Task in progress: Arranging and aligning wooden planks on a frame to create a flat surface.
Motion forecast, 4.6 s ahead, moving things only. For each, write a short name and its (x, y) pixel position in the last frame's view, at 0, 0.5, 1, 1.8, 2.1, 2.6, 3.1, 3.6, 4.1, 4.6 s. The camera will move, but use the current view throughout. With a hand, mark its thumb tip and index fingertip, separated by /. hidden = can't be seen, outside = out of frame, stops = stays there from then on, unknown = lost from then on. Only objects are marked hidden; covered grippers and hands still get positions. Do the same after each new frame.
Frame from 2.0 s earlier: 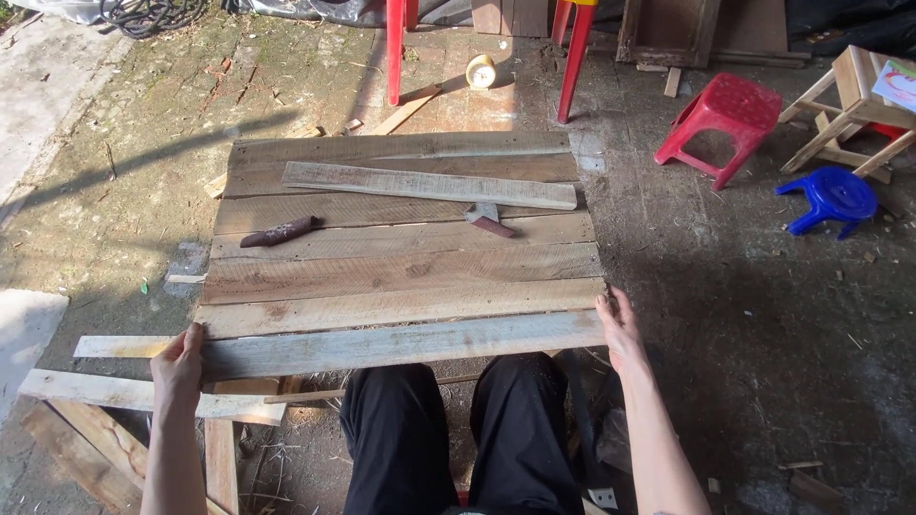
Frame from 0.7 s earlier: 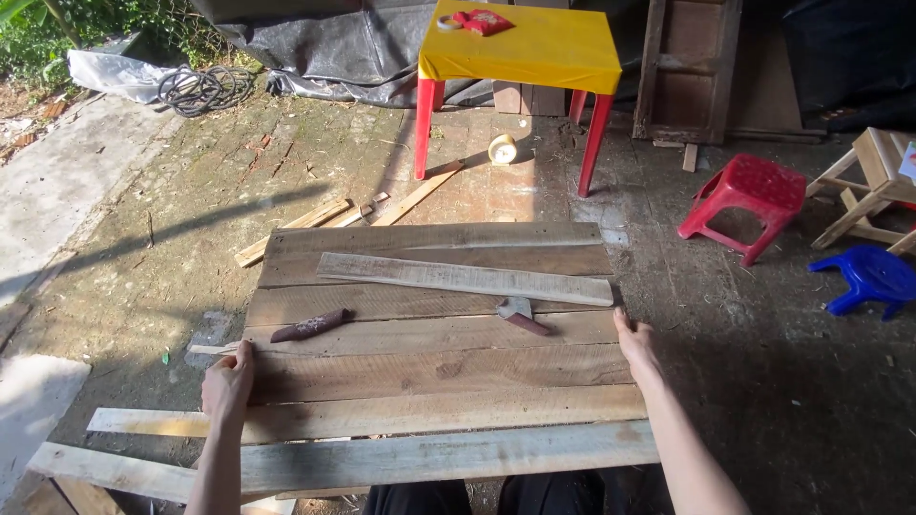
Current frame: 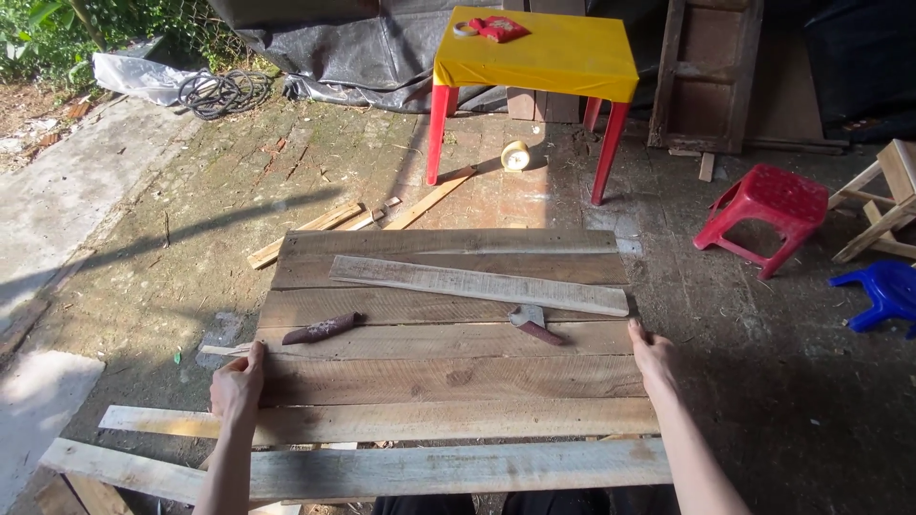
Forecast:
long blue-grey plank: (449, 468) (449, 468) (435, 462) (435, 455) (440, 459) (444, 455) (452, 451) (449, 450) (447, 450) (459, 451)
left hand: (257, 339)/(265, 374) (260, 342)/(255, 352) (213, 474)/(214, 475) (212, 462)/(225, 475) (228, 437)/(224, 442) (211, 445)/(213, 444) (219, 467)/(224, 450) (208, 477)/(216, 442) (187, 468)/(211, 441) (232, 413)/(239, 415)
right hand: (631, 322)/(634, 350) (642, 326)/(652, 347) (677, 473)/(680, 457) (668, 445)/(657, 444) (656, 419)/(652, 423) (657, 417)/(663, 421) (658, 413)/(657, 415) (658, 413)/(657, 415) (662, 409)/(664, 414) (668, 397)/(673, 397)

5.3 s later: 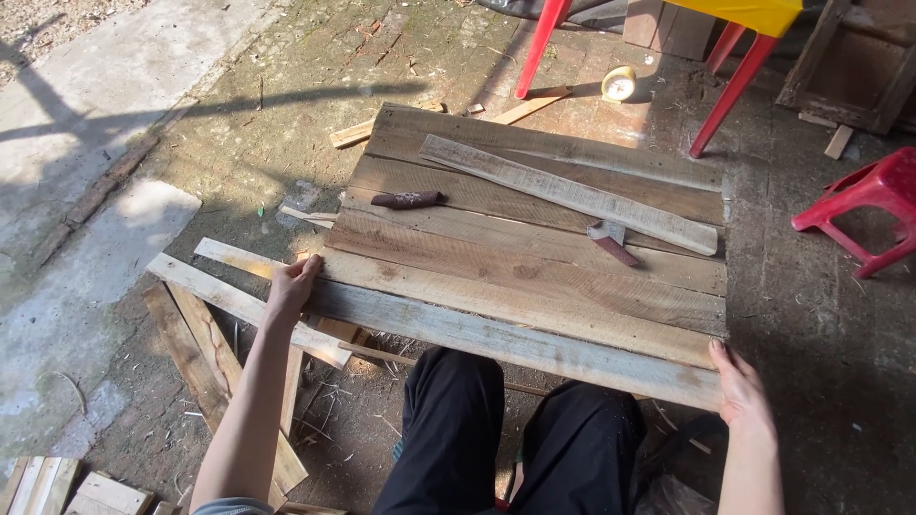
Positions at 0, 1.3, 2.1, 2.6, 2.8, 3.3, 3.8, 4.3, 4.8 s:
long blue-grey plank: (504, 340) (500, 339) (489, 335) (492, 337) (489, 337) (481, 333) (487, 336) (493, 337) (496, 336)
left hand: (319, 256)/(324, 262) (316, 251)/(323, 258) (320, 248)/(305, 287) (321, 250)/(298, 288) (322, 249)/(299, 286) (421, 274)/(384, 241) (421, 278)/(386, 246) (422, 276)/(386, 246) (400, 315)/(400, 310)
right hand: (710, 343)/(714, 340) (712, 345)/(716, 343) (724, 352)/(716, 360) (728, 362)/(707, 376) (726, 363)/(711, 364) (667, 331)/(701, 310) (661, 335)/(686, 309) (627, 326)/(655, 302) (642, 384)/(627, 378)

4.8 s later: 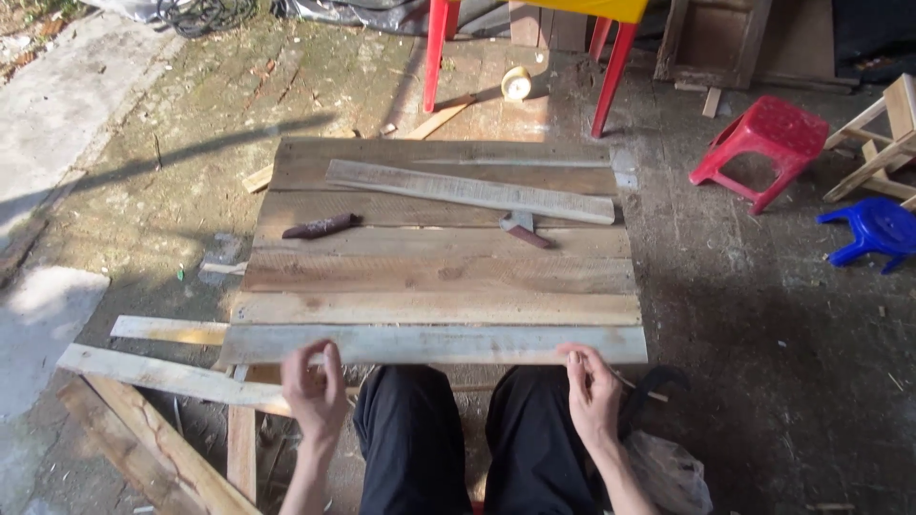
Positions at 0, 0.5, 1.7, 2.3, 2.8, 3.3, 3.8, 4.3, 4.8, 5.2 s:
left hand: (332, 348)/(332, 342) (389, 338)/(405, 339) (384, 320)/(387, 333) (380, 320)/(379, 336) (377, 321)/(378, 335) (377, 321)/(378, 335) (377, 319)/(377, 333) (377, 321)/(376, 335) (379, 321)/(382, 336) (363, 326)/(371, 335)
right hand: (573, 356)/(560, 354) (546, 345)/(536, 351) (543, 322)/(531, 332) (539, 321)/(534, 334) (536, 318)/(529, 333) (533, 320)/(526, 331) stops

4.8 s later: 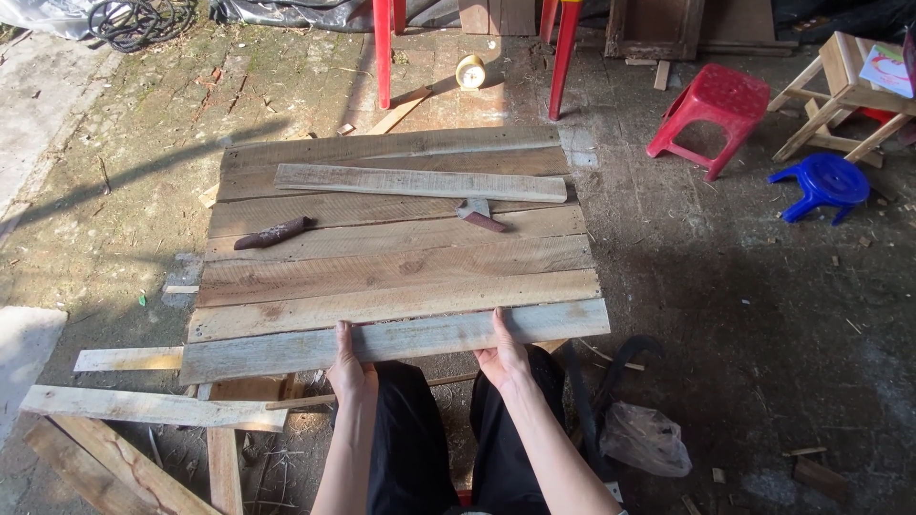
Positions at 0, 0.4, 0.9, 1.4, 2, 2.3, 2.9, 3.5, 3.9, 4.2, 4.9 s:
long blue-grey plank: (398, 339) (400, 338) (399, 335) (400, 342) (405, 339) (409, 336) (419, 334) (413, 337) stops
left hand: (343, 322)/(349, 336) (327, 329)/(338, 337) (330, 332)/(337, 339) (333, 330)/(345, 329) (318, 347)/(325, 350) (322, 346)/(328, 351) (266, 401)/(271, 386) (199, 351)/(187, 340) (195, 338)/(192, 337) (197, 341)/(192, 338) (200, 334)/(188, 351)
right hand: (497, 308)/(490, 318) (495, 308)/(489, 321) (518, 334)/(504, 339) (526, 340)/(522, 346) (601, 309)/(612, 298) (599, 312)/(612, 295) (600, 311)/(610, 293) (596, 308)/(606, 296) (594, 299)/(606, 294) (592, 302)/(605, 296) (624, 314)/(630, 300)

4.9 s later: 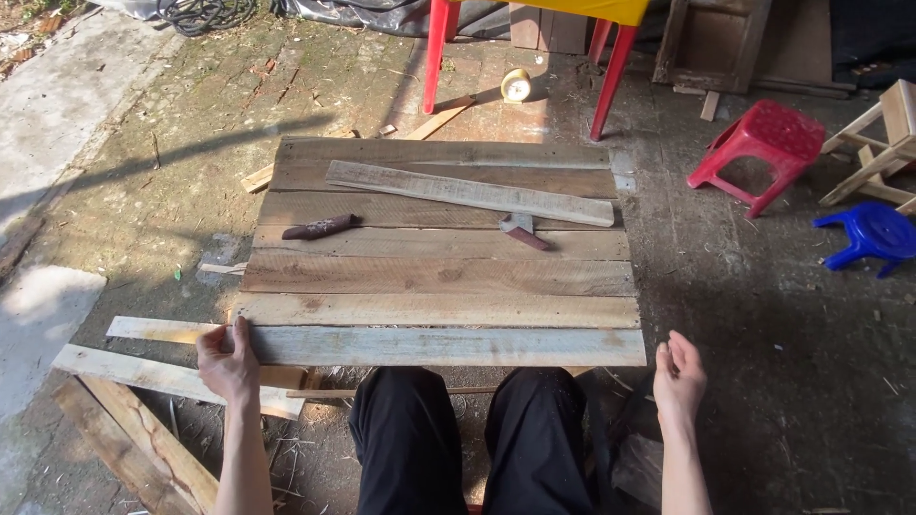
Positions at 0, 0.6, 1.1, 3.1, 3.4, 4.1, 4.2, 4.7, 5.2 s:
long blue-grey plank: (441, 346) (445, 349) (454, 350) (418, 332) (423, 333) (436, 333) (444, 344) (436, 338) (435, 335)
short pale wooden plank: (469, 192) (468, 191) (518, 179) outside stops
right hand: (663, 348)/(670, 335) (554, 219)/(559, 183) (610, 217)/(622, 172) unknown

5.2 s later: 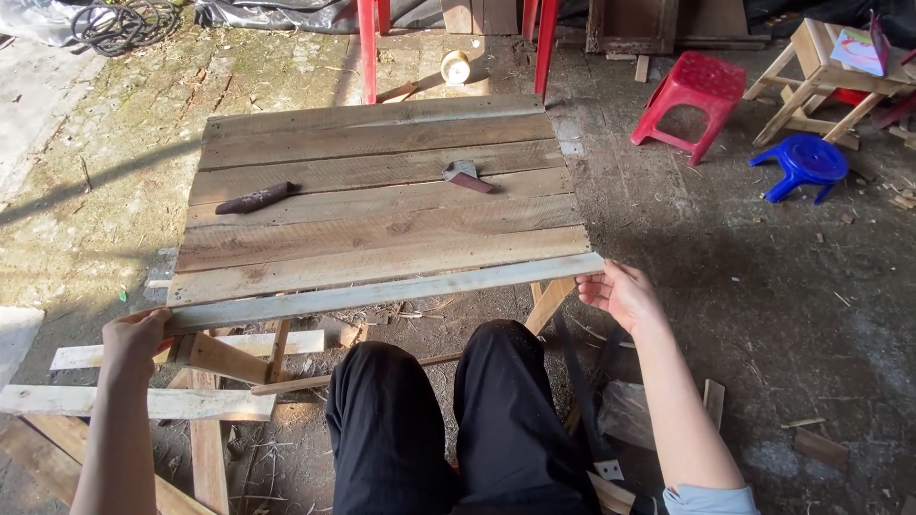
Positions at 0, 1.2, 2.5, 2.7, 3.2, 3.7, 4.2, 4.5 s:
long blue-grey plank: (388, 292) (387, 302) (390, 305) (389, 306) (392, 303) (392, 303) (404, 302) (405, 300)
left hand: (170, 309)/(170, 309) (177, 303)/(188, 323) (173, 307)/(172, 313) (172, 306)/(173, 313) (178, 304)/(177, 307) (176, 303)/(169, 307) (178, 299)/(177, 314) (172, 296)/(190, 318)
right hand: (603, 260)/(587, 270) (585, 255)/(582, 262) (587, 250)/(585, 261) (586, 251)/(587, 261) (587, 252)/(586, 261) (589, 253)/(589, 267) (595, 242)/(608, 251) (595, 245)/(600, 261)

